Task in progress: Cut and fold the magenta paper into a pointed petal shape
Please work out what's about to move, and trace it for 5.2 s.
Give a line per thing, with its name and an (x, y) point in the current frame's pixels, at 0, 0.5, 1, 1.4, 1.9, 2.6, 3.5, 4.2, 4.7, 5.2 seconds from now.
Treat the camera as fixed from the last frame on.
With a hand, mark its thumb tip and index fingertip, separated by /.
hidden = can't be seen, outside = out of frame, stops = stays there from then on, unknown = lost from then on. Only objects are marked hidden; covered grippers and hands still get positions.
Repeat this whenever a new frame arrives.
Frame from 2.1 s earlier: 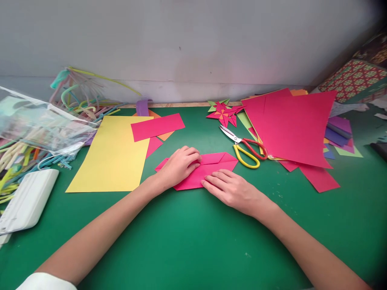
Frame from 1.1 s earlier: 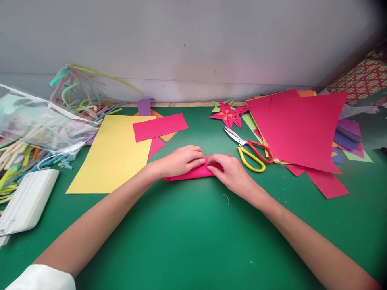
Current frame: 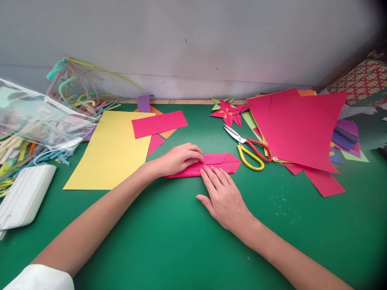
left hand: (199, 160)/(204, 164) (201, 163)/(204, 165) (200, 165)/(208, 164) (201, 168)/(208, 164) (203, 170)/(208, 165) (200, 165)/(206, 160) (186, 186)/(193, 171) (186, 188)/(193, 171) (186, 187)/(194, 170) (185, 186)/(193, 166)

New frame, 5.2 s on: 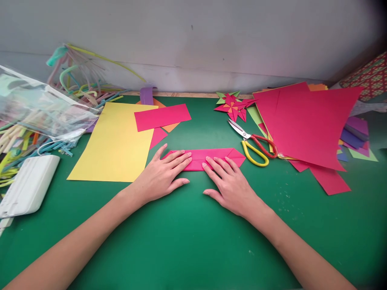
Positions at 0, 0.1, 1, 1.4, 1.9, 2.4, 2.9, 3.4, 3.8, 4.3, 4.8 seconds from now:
left hand: (188, 180)/(197, 160) (188, 180)/(196, 160) (187, 180)/(195, 160) (187, 180)/(195, 160) (187, 188)/(194, 166) (170, 190)/(178, 170) (186, 186)/(196, 166) (185, 184)/(194, 165) (185, 183)/(191, 163) stops
right hand: (205, 189)/(202, 166) (204, 190)/(203, 165) (201, 181)/(201, 160) stops

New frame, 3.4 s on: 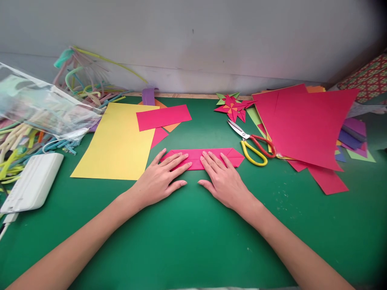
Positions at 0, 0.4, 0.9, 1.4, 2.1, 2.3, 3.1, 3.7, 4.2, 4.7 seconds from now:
left hand: (185, 182)/(194, 164) (185, 182)/(191, 162) (185, 182)/(191, 162) (185, 182)/(192, 160) (186, 182)/(192, 160) (186, 181)/(192, 160) (200, 189)/(204, 165) (179, 193)/(186, 167) (162, 193)/(173, 170) (198, 189)/(202, 164)

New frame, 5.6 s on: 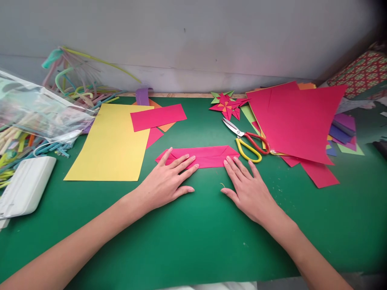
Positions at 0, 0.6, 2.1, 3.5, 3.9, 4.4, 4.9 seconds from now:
left hand: (194, 189)/(200, 167) (198, 187)/(199, 166) (207, 178)/(208, 158) (207, 184)/(212, 156) unknown
right hand: (222, 187)/(224, 161) (205, 188)/(207, 162) (205, 190)/(208, 163) (206, 181)/(207, 157) (207, 195)/(206, 169) (200, 200)/(200, 169) (201, 197)/(206, 165)

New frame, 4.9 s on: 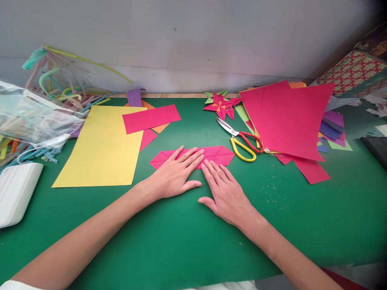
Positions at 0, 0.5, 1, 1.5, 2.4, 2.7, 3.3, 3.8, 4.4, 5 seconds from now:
right hand: (197, 198)/(202, 166) (223, 181)/(217, 162) (200, 182)/(203, 152) (200, 182)/(203, 151) (200, 181)/(202, 152) (200, 181)/(202, 153) (202, 178)/(204, 152) (213, 194)/(208, 168) (204, 179)/(197, 159) (190, 185)/(188, 157)

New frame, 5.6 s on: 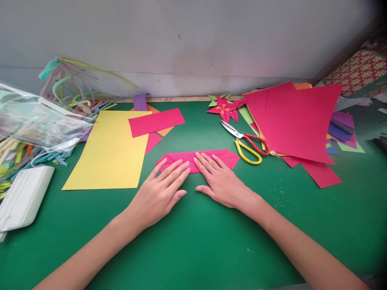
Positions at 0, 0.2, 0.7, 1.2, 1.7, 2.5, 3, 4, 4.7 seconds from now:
folded magenta paper with pointed ends: (197, 162) (196, 162) (197, 161) (205, 161) (197, 161) (218, 151) (217, 163) (210, 173) (208, 182)
left hand: (182, 191)/(193, 170) (190, 187)/(198, 171) (189, 188)/(197, 172) (195, 164)/(198, 160) (196, 154)/(188, 154) (219, 153)/(218, 155) (220, 149)/(214, 149) (206, 135)/(204, 139) (179, 109)/(183, 122)
right hand: (195, 188)/(192, 160) (198, 187)/(194, 164) (223, 183)/(214, 170) (217, 168)/(213, 167) (239, 145)/(241, 141) (224, 152)/(222, 154) (220, 155)/(221, 157) (208, 170)/(212, 178) (205, 180)/(213, 185)

